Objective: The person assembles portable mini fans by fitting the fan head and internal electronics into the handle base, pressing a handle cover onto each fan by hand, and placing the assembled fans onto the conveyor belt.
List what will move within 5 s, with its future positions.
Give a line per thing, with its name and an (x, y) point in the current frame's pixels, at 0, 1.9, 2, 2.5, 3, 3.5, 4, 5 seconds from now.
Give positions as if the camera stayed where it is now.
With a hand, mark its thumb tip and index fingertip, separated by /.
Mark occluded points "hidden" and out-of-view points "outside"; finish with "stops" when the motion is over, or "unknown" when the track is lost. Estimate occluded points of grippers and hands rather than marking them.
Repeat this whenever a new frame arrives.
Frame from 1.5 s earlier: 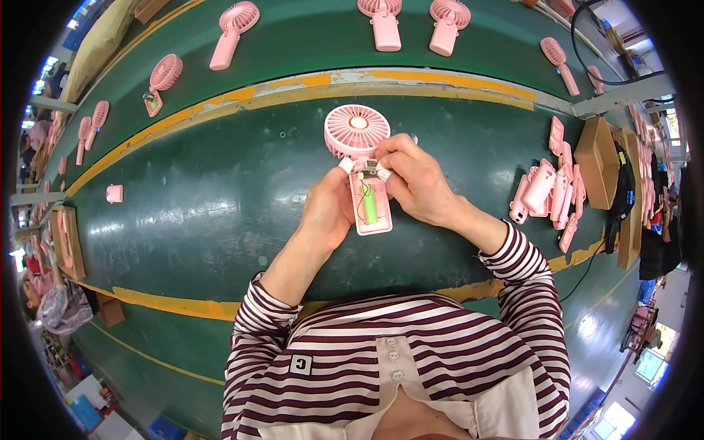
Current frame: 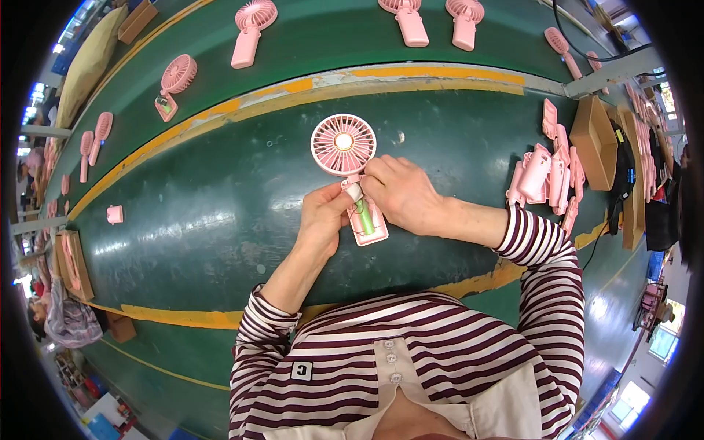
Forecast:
pink handle cover: (549, 118) (550, 121) (555, 130) (435, 120) (412, 163) (367, 202) (361, 204) (372, 209)
left hand: (356, 188)/(363, 184) (347, 190)/(353, 179) (360, 194)/(364, 182) (354, 190)/(361, 184) (365, 199)/(370, 191) (346, 183)/(365, 186) (339, 181)/(367, 183) (363, 185)/(370, 188)
right hand: (375, 198)/(371, 186) (528, 100)/(537, 104) (538, 112)/(547, 117) (436, 148)/(443, 116) (428, 200)/(430, 160) (388, 249)/(393, 197) (383, 250)/(385, 203) (379, 259)/(400, 203)

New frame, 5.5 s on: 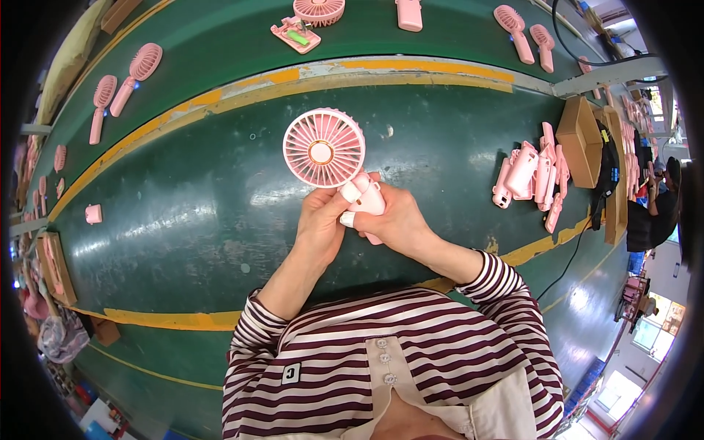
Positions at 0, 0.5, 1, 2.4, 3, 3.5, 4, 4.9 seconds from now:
pink mini fan: (339, 174) (342, 171) (343, 153) (250, 3) stops
pink handle cover: (368, 206) (371, 205) (368, 187) (226, 23) stops
pink mini fan: (308, 22) (308, 22) (308, 22) (342, 30) (311, 172) (275, 212) (269, 234) (239, 225)
left hand: (354, 185)/(365, 173) (355, 184)/(364, 171) (358, 175)/(360, 154) (334, 90)/(315, 52) (259, 186)/(319, 186) (288, 212)/(324, 211) (309, 224)/(319, 215) (274, 190)/(292, 195)
right hand: (348, 216)/(358, 210) (351, 213)/(361, 210) (352, 197)/(350, 186) (394, 42)/(383, 30) (382, 124)/(382, 93) (363, 144)/(358, 95) (334, 164)/(325, 130) (314, 219)/(306, 200)

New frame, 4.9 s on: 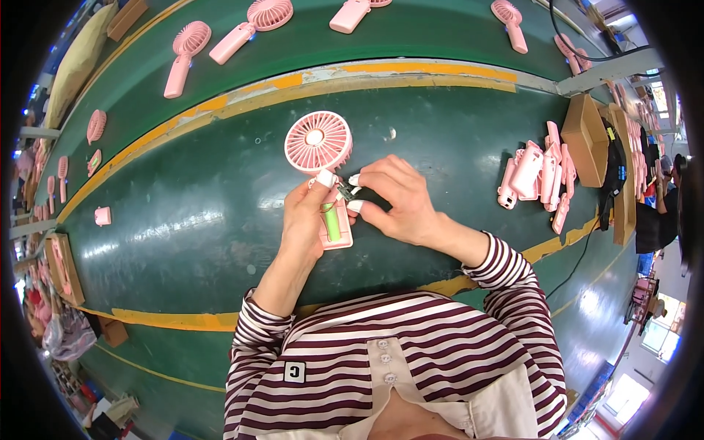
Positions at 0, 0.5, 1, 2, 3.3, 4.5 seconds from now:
pink mini fan: (326, 175) (337, 180) (345, 177) (348, 172) (352, 171) (343, 170)
left hand: (325, 173)/(340, 180) (331, 183)/(351, 186) (332, 180)/(349, 178) (331, 175)/(350, 169) (338, 180)/(354, 178) (351, 183)/(357, 173)
right hand: (365, 199)/(363, 178) (363, 193)/(367, 181) (372, 211)/(370, 203) (378, 180)/(366, 172) (374, 195)/(372, 185) (371, 191)/(368, 178)

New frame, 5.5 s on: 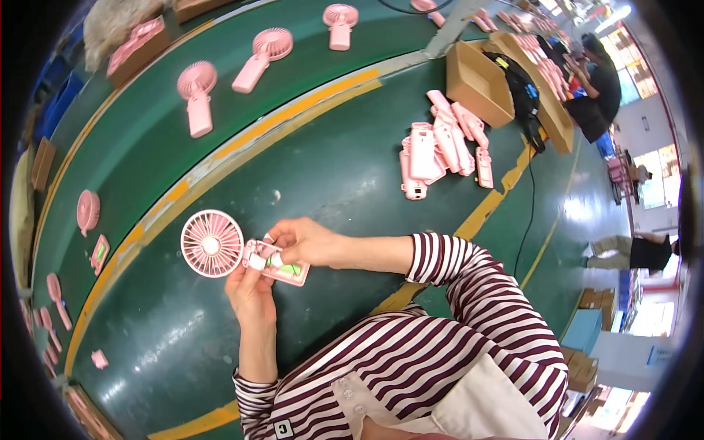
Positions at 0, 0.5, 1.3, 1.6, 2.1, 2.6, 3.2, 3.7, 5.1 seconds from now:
pink mini fan: (241, 252) (244, 253) (195, 294) (182, 306) (185, 297) (173, 301) (176, 307) (168, 309) (56, 261)
pink handle cover: (422, 151) (414, 149) (260, 288) (254, 288) (252, 288) (241, 291) (237, 301) (223, 305) (61, 282)
pink mini fan: (92, 229) (92, 229) (92, 229) (92, 229) (92, 229) (92, 229) (92, 229) (92, 229) (159, 197)
left hand: (256, 258)/(254, 244) (260, 263)/(262, 250) (237, 260)/(254, 252) (232, 260)/(253, 251) (252, 256)/(265, 253) (238, 268)/(245, 250) (247, 273)/(247, 247) (249, 270)/(243, 244) (181, 271)/(188, 259)
right hand: (282, 259)/(269, 243) (412, 163)/(428, 145) (295, 299)/(273, 263) (285, 293)/(270, 259) (282, 292)/(274, 267) (272, 285)/(279, 272) (267, 294)/(265, 283) (260, 290)/(254, 281) (172, 140)/(180, 113)

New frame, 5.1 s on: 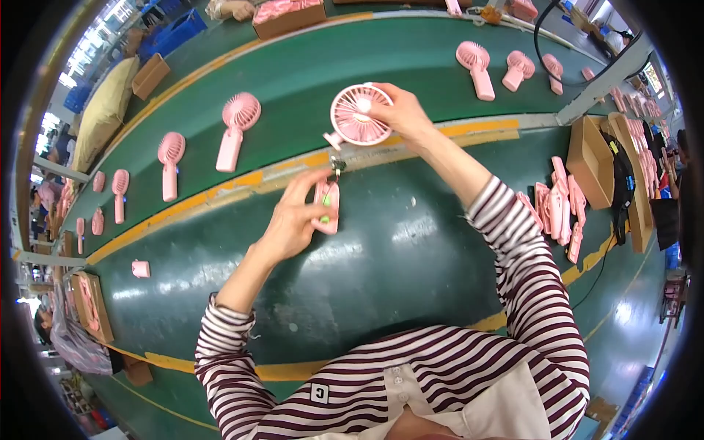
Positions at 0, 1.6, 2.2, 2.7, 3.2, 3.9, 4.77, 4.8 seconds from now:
pink mini fan: (347, 148) (371, 262) (362, 261) (346, 252) (344, 256) stops
left hand: (318, 219)/(333, 212) (365, 277)/(376, 253) (361, 255)/(371, 256) (346, 245)/(358, 246) (346, 247)/(359, 246) stops
right hand: (360, 109)/(367, 90) (369, 213)/(361, 193) (363, 206)/(360, 184) (376, 255)/(376, 250) (380, 257)/(376, 252) (382, 265)/(377, 260) (383, 254)/(381, 247) (383, 255)/(381, 247)

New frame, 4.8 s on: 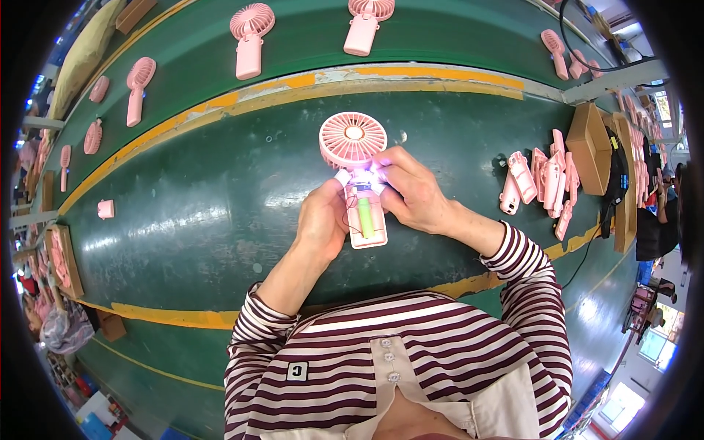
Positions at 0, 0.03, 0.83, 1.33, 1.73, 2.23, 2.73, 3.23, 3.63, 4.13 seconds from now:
pink mini fan: (360, 175) (359, 175) (362, 174) (363, 176) (363, 176) (365, 178) (366, 174) (362, 178) (349, 169) (370, 208)
left hand: (338, 178)/(359, 173) (339, 178)/(359, 173) (346, 175)/(367, 171) (343, 178)/(363, 173) (366, 190)/(373, 184) (367, 195)/(376, 188) (362, 198)/(373, 185) (365, 196)/(373, 182) (361, 189)/(364, 173) (377, 232)/(383, 215)
right hand: (384, 187)/(383, 179) (384, 188)/(383, 179) (388, 185)/(386, 177) (388, 193)/(383, 182) (386, 195)/(382, 186) (387, 201)/(381, 189) (389, 195)/(386, 185) (386, 204)/(381, 192) (389, 184)/(389, 160) (370, 173)/(376, 141)

